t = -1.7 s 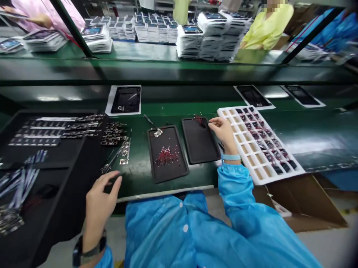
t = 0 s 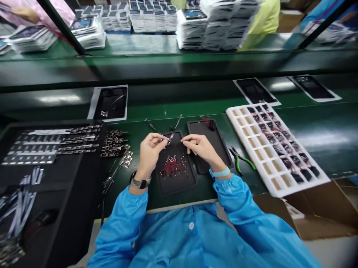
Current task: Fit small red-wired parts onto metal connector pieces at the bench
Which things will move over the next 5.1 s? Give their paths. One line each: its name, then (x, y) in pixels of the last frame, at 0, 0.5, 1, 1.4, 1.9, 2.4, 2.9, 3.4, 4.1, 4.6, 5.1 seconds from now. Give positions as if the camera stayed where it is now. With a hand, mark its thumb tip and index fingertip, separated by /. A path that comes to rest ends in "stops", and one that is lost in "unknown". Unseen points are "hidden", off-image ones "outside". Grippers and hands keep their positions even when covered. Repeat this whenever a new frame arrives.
flex ribbon cable with metal connector board: (174, 132) (179, 137) (178, 140) (177, 141) (179, 140) (179, 142) (180, 146) (179, 147) (156, 131) (160, 132) (162, 133)
left hand: (168, 141)/(162, 138) (176, 145)/(169, 143) (176, 145)/(169, 145) (176, 146)/(169, 145) (176, 146)/(170, 145) (177, 149)/(170, 148) (177, 150)/(169, 149) (177, 150)/(170, 149) (152, 138)/(145, 137) (158, 139)/(151, 138) (157, 138)/(154, 136)
right hand: (183, 142)/(182, 143) (180, 146)/(180, 148) (179, 148)/(179, 149) (179, 148)/(179, 150) (180, 148)/(180, 150) (179, 151)/(180, 154) (178, 153)/(179, 154) (178, 153)/(179, 154) (175, 155)/(175, 153) (173, 149)/(174, 148) (176, 142)/(178, 142)

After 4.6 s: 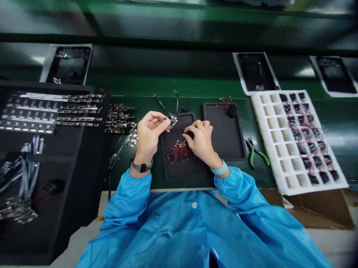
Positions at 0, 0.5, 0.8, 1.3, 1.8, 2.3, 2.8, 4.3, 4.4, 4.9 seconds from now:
flex ribbon cable with metal connector board: (176, 112) (178, 115) (178, 117) (181, 123) (182, 128) (194, 137) (194, 138) (191, 137) (196, 121) (331, 72)
small red-wired part: hidden (192, 133) (189, 135) (190, 136) (188, 140) (188, 146) (188, 149) hidden hidden hidden
left hand: (172, 121)/(164, 119) (171, 119)/(167, 117) (172, 121)/(169, 117) (175, 122)/(172, 117) (183, 131)/(182, 123) (188, 144)/(188, 143) (187, 147)/(187, 146) (187, 133)/(190, 125) (194, 124)/(199, 120) (340, 59)/(343, 63)
right hand: (184, 134)/(185, 133) (191, 127)/(192, 127) (190, 131)/(190, 131) (191, 132)/(191, 133) (190, 138)/(189, 140) (189, 149)/(190, 152) (189, 152)/(190, 155) (216, 120)/(211, 123) (216, 119)/(213, 123) (201, 131)/(197, 132)

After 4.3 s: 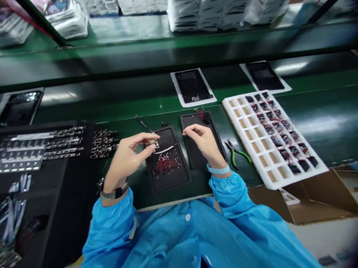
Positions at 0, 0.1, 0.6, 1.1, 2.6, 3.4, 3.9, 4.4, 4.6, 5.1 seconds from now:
flex ribbon cable with metal connector board: (162, 150) (161, 135) (266, 77) hidden hidden hidden hidden hidden hidden hidden
flex ribbon cable with metal connector board: hidden hidden hidden hidden (115, 162) (101, 170) (159, 123) (163, 132) (163, 137) (166, 138)
left hand: (157, 146)/(160, 139) (160, 139)/(164, 134) (268, 68)/(273, 69) (244, 89)/(241, 88) (115, 168)/(112, 163) (92, 163)/(87, 154) (150, 136)/(146, 133) (160, 141)/(156, 139) (161, 143)/(158, 142) (164, 142)/(161, 140)
right hand: (185, 130)/(183, 133) (187, 129)/(186, 132) (179, 141)/(178, 142) (177, 144)/(176, 144) (206, 117)/(206, 115) (194, 120)/(193, 119) (185, 130)/(184, 134) (178, 136)/(178, 139) (175, 139)/(176, 142) (170, 146)/(170, 148)

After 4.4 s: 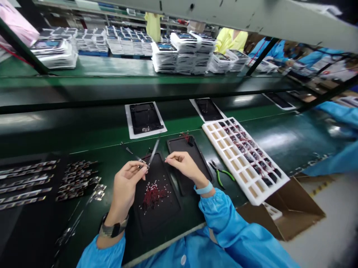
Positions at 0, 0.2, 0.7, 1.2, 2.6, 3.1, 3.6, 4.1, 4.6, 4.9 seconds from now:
flex ribbon cable with metal connector board: (151, 158) (152, 163) (155, 164) (156, 164) (155, 164) (156, 164) (157, 164) (158, 167) (157, 165) (159, 168)
left hand: (148, 168)/(144, 166) (150, 170)/(146, 169) (153, 169)/(150, 167) (155, 170)/(152, 169) (155, 170)/(152, 170) (155, 171)/(152, 171) (155, 171)/(152, 170) (156, 173)/(152, 171) stops
right hand: (167, 161)/(167, 164) (163, 164)/(164, 167) (159, 172)/(158, 174) (157, 175)/(157, 177) (157, 174)/(157, 178) (157, 175)/(158, 178) (157, 175)/(159, 178) (157, 178)/(158, 181) stops

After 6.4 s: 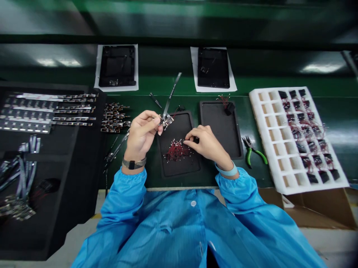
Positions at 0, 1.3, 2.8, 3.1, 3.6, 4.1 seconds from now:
flex ribbon cable with metal connector board: (169, 104) (169, 109) (188, 134) stops
left hand: (162, 119)/(158, 119) (164, 118)/(160, 117) (181, 139)/(182, 135) (182, 142)/(184, 141) stops
right hand: (184, 141)/(186, 140) (179, 140)/(180, 137) (184, 142)/(185, 144) (184, 145)/(184, 147) stops

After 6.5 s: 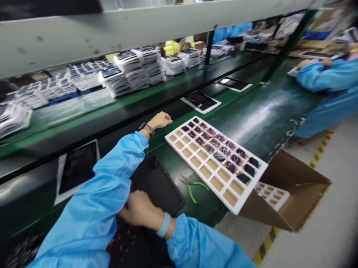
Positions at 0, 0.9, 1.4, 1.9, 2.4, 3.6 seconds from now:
flex ribbon cable with metal connector board: hidden outside outside outside outside (65, 266)
left hand: (172, 123)/(172, 122) outside outside outside outside (78, 236)/(81, 227)

